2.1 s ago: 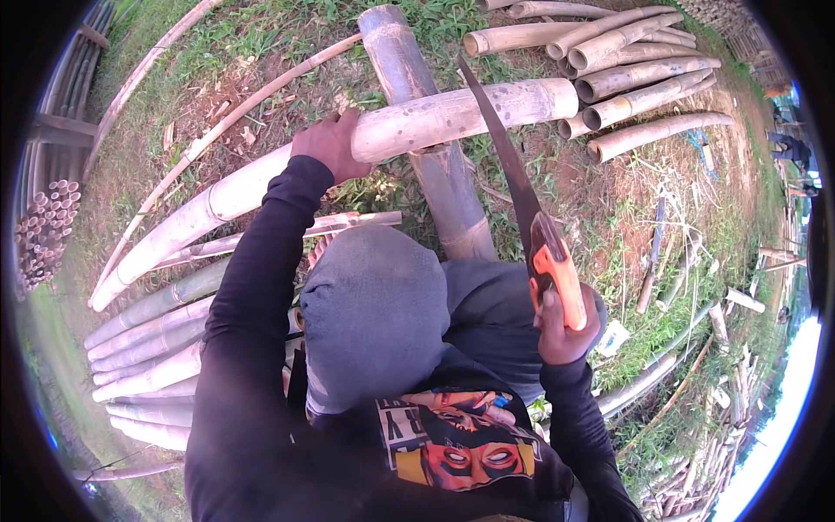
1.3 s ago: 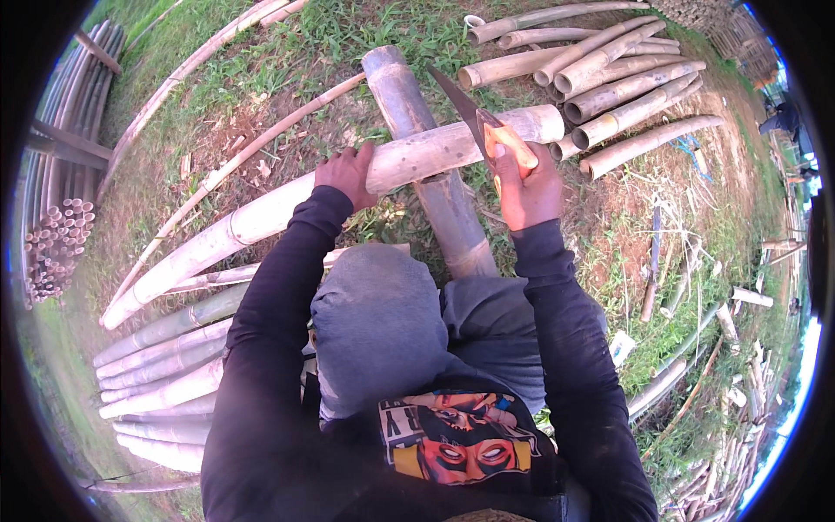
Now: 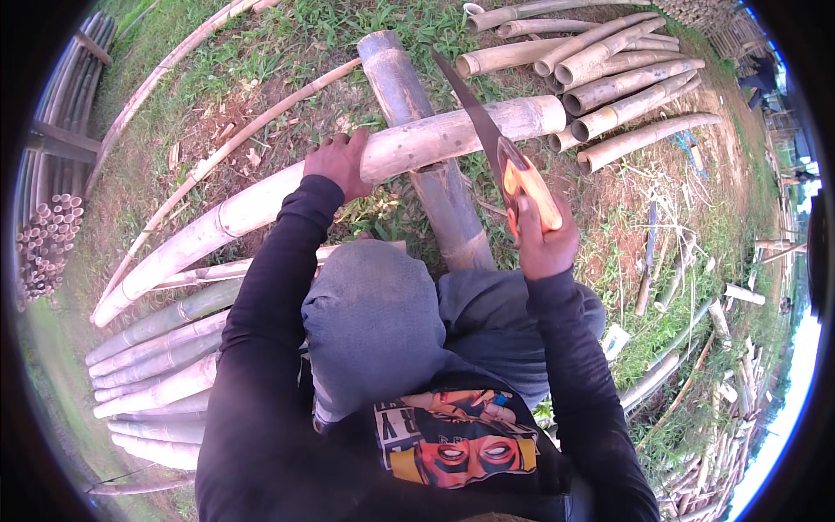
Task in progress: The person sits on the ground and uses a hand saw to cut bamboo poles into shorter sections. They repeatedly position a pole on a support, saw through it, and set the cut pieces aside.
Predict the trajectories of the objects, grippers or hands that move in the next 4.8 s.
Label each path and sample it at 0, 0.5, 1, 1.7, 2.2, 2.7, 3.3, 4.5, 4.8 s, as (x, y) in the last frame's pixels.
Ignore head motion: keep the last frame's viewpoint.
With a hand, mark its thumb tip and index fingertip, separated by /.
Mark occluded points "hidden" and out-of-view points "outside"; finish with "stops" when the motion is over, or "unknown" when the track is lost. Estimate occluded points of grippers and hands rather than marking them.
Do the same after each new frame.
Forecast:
hand saw with orange handle: (502, 154) (490, 129) (488, 125) (501, 157) (483, 117) (479, 111) (480, 113) (484, 119) (528, 239)
right hand: (525, 212)/(528, 210) (511, 181)/(516, 180) (502, 167)/(509, 167) (524, 214)/(528, 210) (501, 157)/(508, 156) (496, 154)/(503, 153) (497, 153)/(503, 158) (497, 164)/(505, 164) (546, 294)/(550, 285)

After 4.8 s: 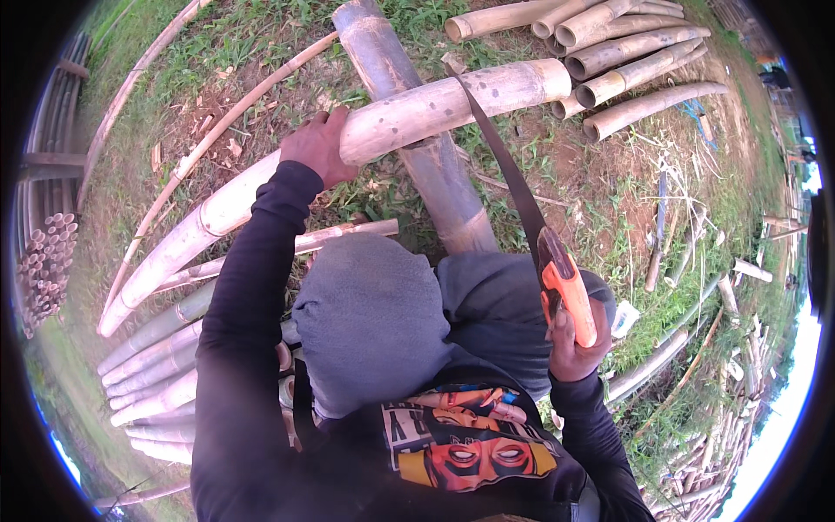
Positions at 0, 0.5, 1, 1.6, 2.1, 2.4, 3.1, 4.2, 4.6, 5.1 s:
hand saw with orange handle: (532, 222) (531, 220) (519, 187) (528, 211) (505, 153) (497, 140) (470, 83) (472, 90) (530, 225) (535, 230)
right hand: (554, 285)/(557, 274) (552, 298)/(557, 284) (544, 254)/(550, 242) (551, 279)/(556, 267) (524, 213)/(530, 208) (521, 195)/(524, 188) (484, 118)/(494, 122) (492, 131)/(499, 135) (552, 286)/(555, 272) (557, 301)/(562, 287)

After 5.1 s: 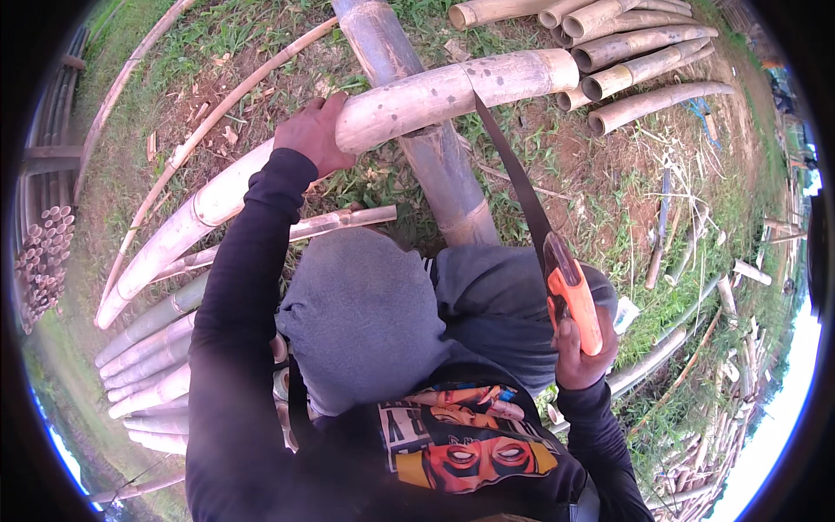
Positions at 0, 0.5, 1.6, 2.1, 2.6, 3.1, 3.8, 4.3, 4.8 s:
hand saw with orange handle: (539, 224) (524, 184) (513, 153) (491, 105) (480, 82) (491, 111) (492, 116) (498, 125) (498, 121)
right hand: (560, 299)/(564, 284) (544, 252)/(549, 243) (532, 219)/(538, 215) (507, 154)/(514, 159) (498, 127)/(505, 136) (511, 164)/(518, 168) (505, 169)/(514, 167) (511, 196)/(522, 184) (510, 190)/(524, 178)

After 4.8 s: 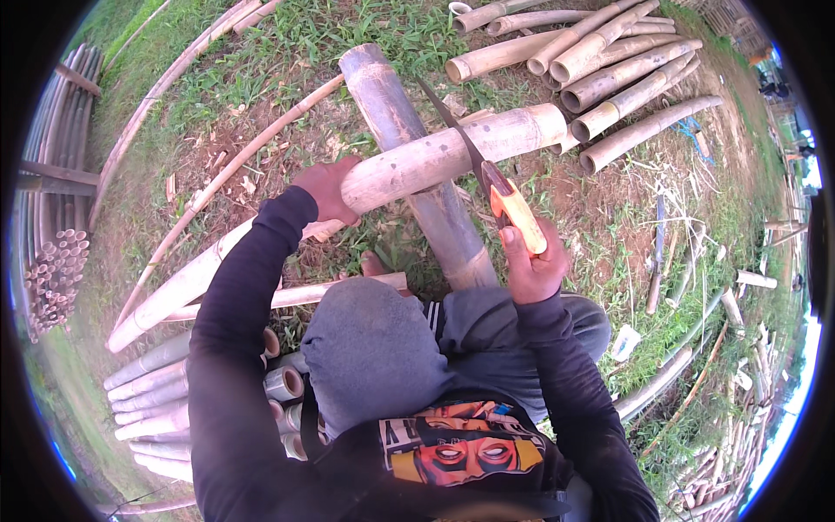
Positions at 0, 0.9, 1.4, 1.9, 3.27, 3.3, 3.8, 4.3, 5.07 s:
hand saw with orange handle: (491, 176) (485, 170) (488, 136) (520, 199) (507, 195) (498, 170) (499, 162) (482, 125) (527, 247)
long thick pale bamboo pole: (357, 187) (355, 186) (367, 180) (374, 176) stops
left hand: (352, 221)/(355, 166) (347, 216)/(359, 169) (365, 215)/(360, 159) (373, 206)/(360, 154) (370, 214)/(359, 161) (370, 213)/(360, 161) (375, 205)/(360, 153) stops
right hand: (504, 239)/(516, 226) (499, 242)/(507, 230) (511, 184)/(524, 157) (547, 269)/(555, 240) (531, 274)/(541, 243) (524, 244)/(534, 216) (524, 229)/(537, 200) (504, 181)/(511, 158) (548, 322)/(563, 289)

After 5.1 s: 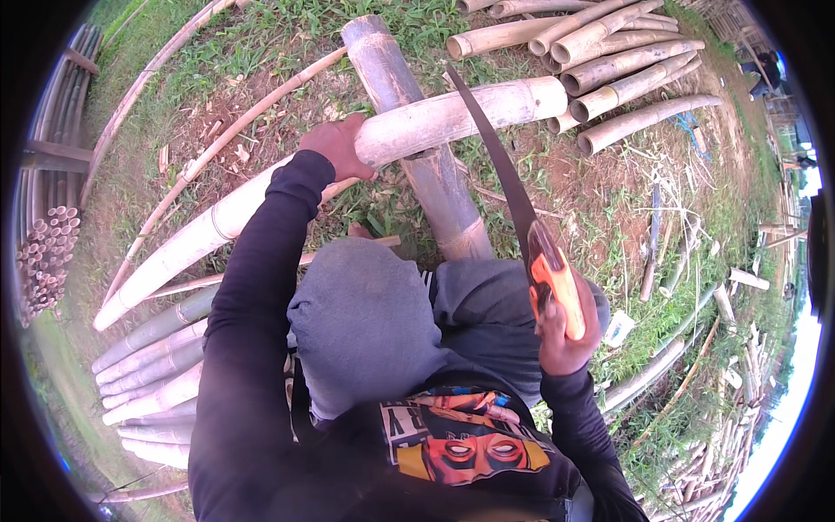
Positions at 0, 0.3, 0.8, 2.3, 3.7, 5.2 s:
hand saw with orange handle: (524, 218) (475, 92) (476, 95) (519, 211) (523, 185) (523, 185)
right hand: (548, 289)/(562, 258) (499, 141)/(505, 120) (501, 152)/(510, 132) (534, 253)/(549, 216) (550, 84)/(553, 101) (541, 78)/(550, 92)

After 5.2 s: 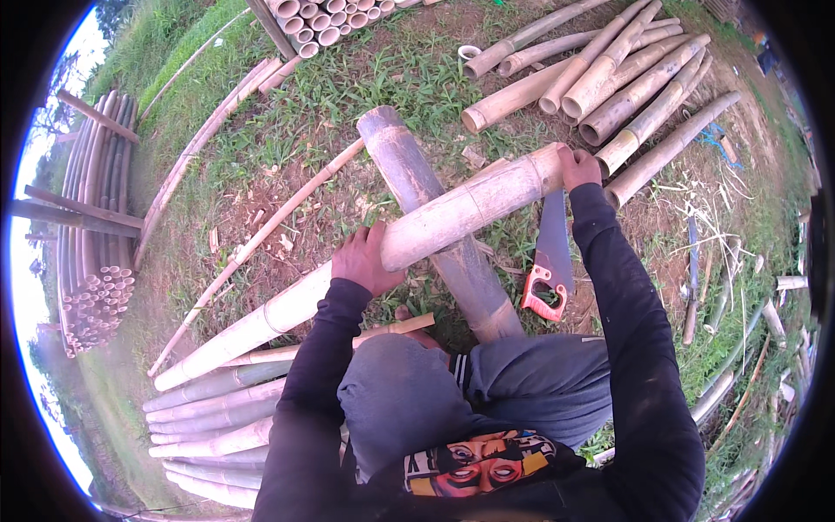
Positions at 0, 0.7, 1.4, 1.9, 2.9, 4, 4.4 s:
hand saw with orange handle: (552, 251) (552, 251) (593, 245) (529, 261) (498, 204) (526, 250) (518, 263)
right hand: (556, 140)/(568, 151) (578, 156)/(584, 152) (602, 293)/(605, 280) (554, 336)/(561, 324) (522, 282)/(531, 280) (552, 333)/(562, 303) (589, 251)/(608, 220)

